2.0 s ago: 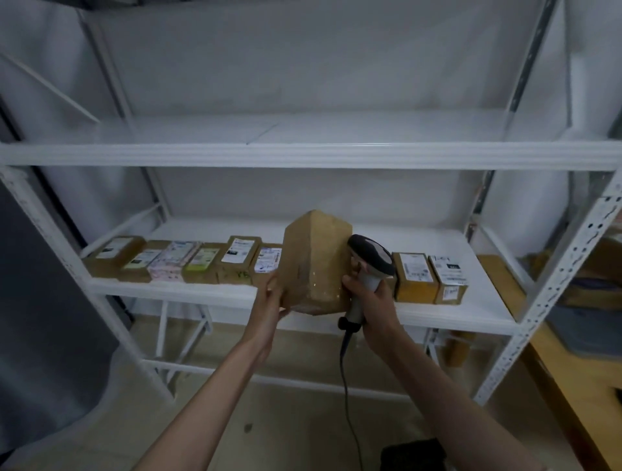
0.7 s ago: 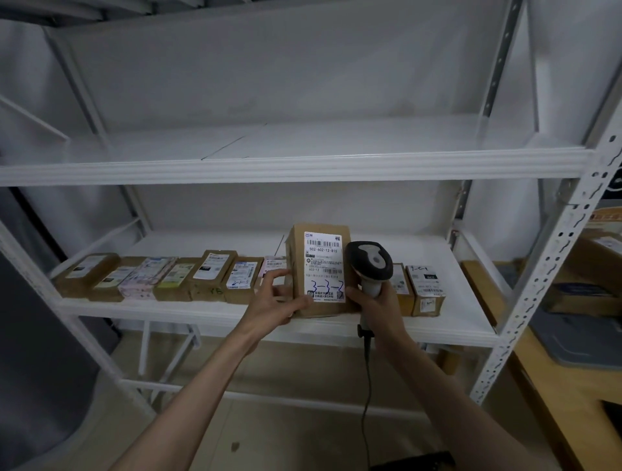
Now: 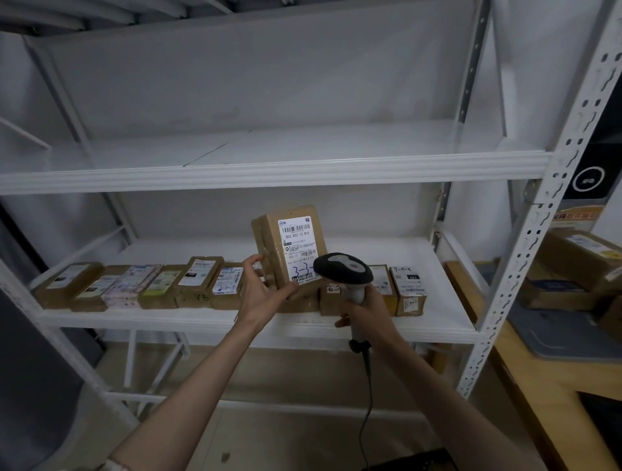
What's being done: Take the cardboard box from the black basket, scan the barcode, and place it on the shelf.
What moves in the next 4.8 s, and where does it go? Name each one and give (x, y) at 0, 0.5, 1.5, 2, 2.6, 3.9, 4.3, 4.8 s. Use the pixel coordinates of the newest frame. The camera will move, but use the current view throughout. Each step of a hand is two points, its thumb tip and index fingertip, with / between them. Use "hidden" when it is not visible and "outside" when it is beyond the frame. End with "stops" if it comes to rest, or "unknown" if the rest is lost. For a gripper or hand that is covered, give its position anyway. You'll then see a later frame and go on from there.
handheld barcode scanner: (350, 282) (359, 283) (483, 290) (482, 290) (471, 298) outside outside outside
brown cardboard box marked 3-3-7: (291, 250) (296, 250) (423, 265) (441, 276) (438, 285) hidden hidden hidden
left hand: (298, 284)/(264, 257) (305, 286)/(271, 254) (425, 281)/(405, 275) (443, 289)/(437, 286) (448, 302)/(444, 298) outside outside outside
right hand: (338, 303)/(338, 282) (345, 302)/(343, 287) (461, 294)/(482, 278) (466, 297)/(479, 287) (457, 308)/(465, 303) outside outside outside

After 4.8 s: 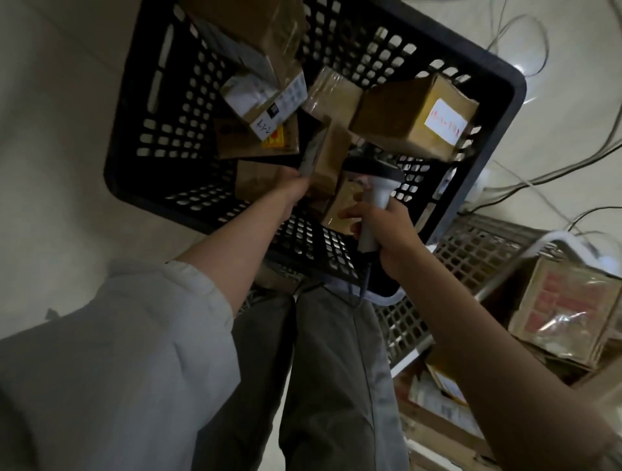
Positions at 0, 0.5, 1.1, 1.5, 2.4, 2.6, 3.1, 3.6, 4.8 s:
handheld barcode scanner: (375, 189) (368, 145) hidden hidden hidden hidden hidden hidden hidden
small cardboard box with yellow tape: (325, 157) (212, 145) hidden hidden hidden hidden hidden hidden hidden
left hand: (318, 177)/(300, 175) (258, 178)/(237, 192) unknown
right hand: (353, 213)/(353, 203) (313, 195)/(317, 184) unknown

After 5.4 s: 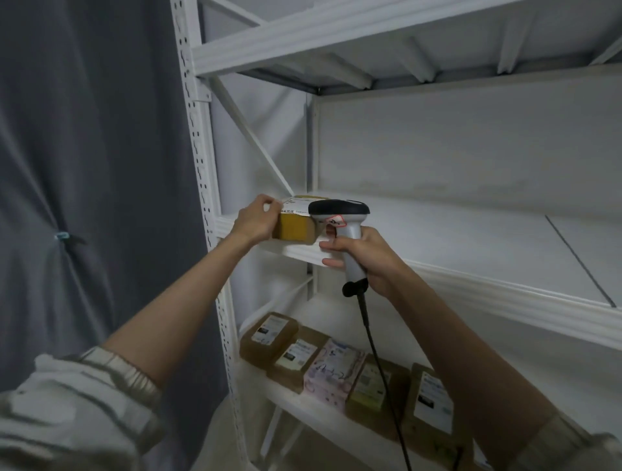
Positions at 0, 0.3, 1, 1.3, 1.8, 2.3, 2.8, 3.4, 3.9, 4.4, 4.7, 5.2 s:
handheld barcode scanner: (345, 225) (351, 223) (359, 228) (360, 229) (377, 241) (595, 398) hidden hidden hidden hidden hidden hidden
small cardboard box with yellow tape: (299, 219) (288, 214) (243, 200) (231, 199) (268, 227) stops
left hand: (281, 200)/(276, 201) (310, 230)/(297, 205) (270, 221)/(251, 195) (257, 218)/(239, 192) (299, 210)/(290, 193) (508, 366)/(494, 370) outside unknown
right hand: (322, 244)/(323, 234) (328, 240)/(330, 232) (336, 242)/(339, 235) (336, 243)/(341, 236) (355, 260)/(359, 247) (554, 426)/(556, 393) unknown

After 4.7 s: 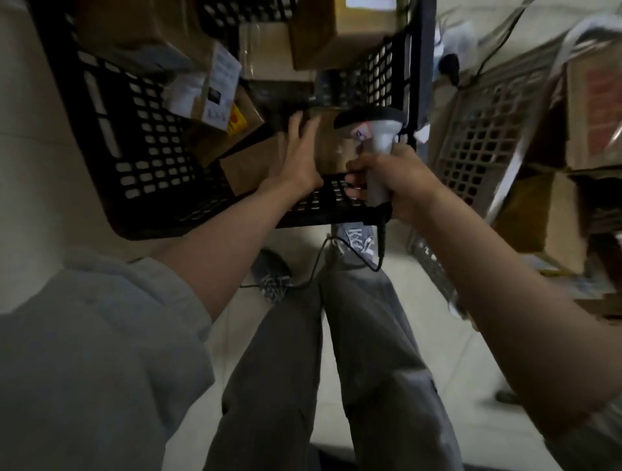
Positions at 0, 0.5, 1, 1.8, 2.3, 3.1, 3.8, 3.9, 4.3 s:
handheld barcode scanner: (375, 139) (384, 154) hidden hidden hidden hidden hidden hidden hidden
taped cardboard box marked 3-3-2: (328, 142) (318, 128) hidden hidden hidden hidden hidden hidden hidden
left hand: (316, 187)/(315, 122) (316, 172)/(306, 94) unknown
right hand: (354, 166)/(353, 157) (357, 180)/(356, 168) unknown

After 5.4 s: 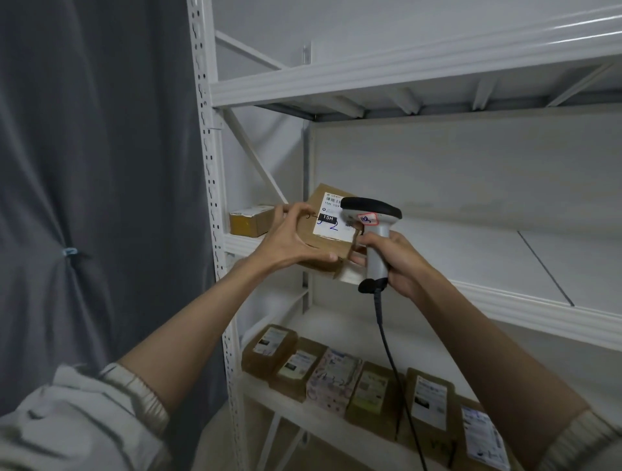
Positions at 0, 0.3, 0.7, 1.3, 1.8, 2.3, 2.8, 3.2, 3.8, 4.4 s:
handheld barcode scanner: (374, 227) (364, 227) (373, 232) (377, 241) (462, 323) outside hidden hidden outside outside
taped cardboard box marked 3-3-2: (325, 227) (321, 234) (307, 225) (302, 220) stops
left hand: (336, 258)/(314, 212) (341, 245)/(316, 216) (305, 232)/(300, 210) (283, 227)/(286, 202) (393, 292)/(393, 289) outside outside outside outside outside
right hand: (357, 243)/(353, 237) (348, 243)/(345, 238) (356, 244)/(356, 240) (358, 256)/(360, 251) (440, 340)/(431, 325) outside unknown

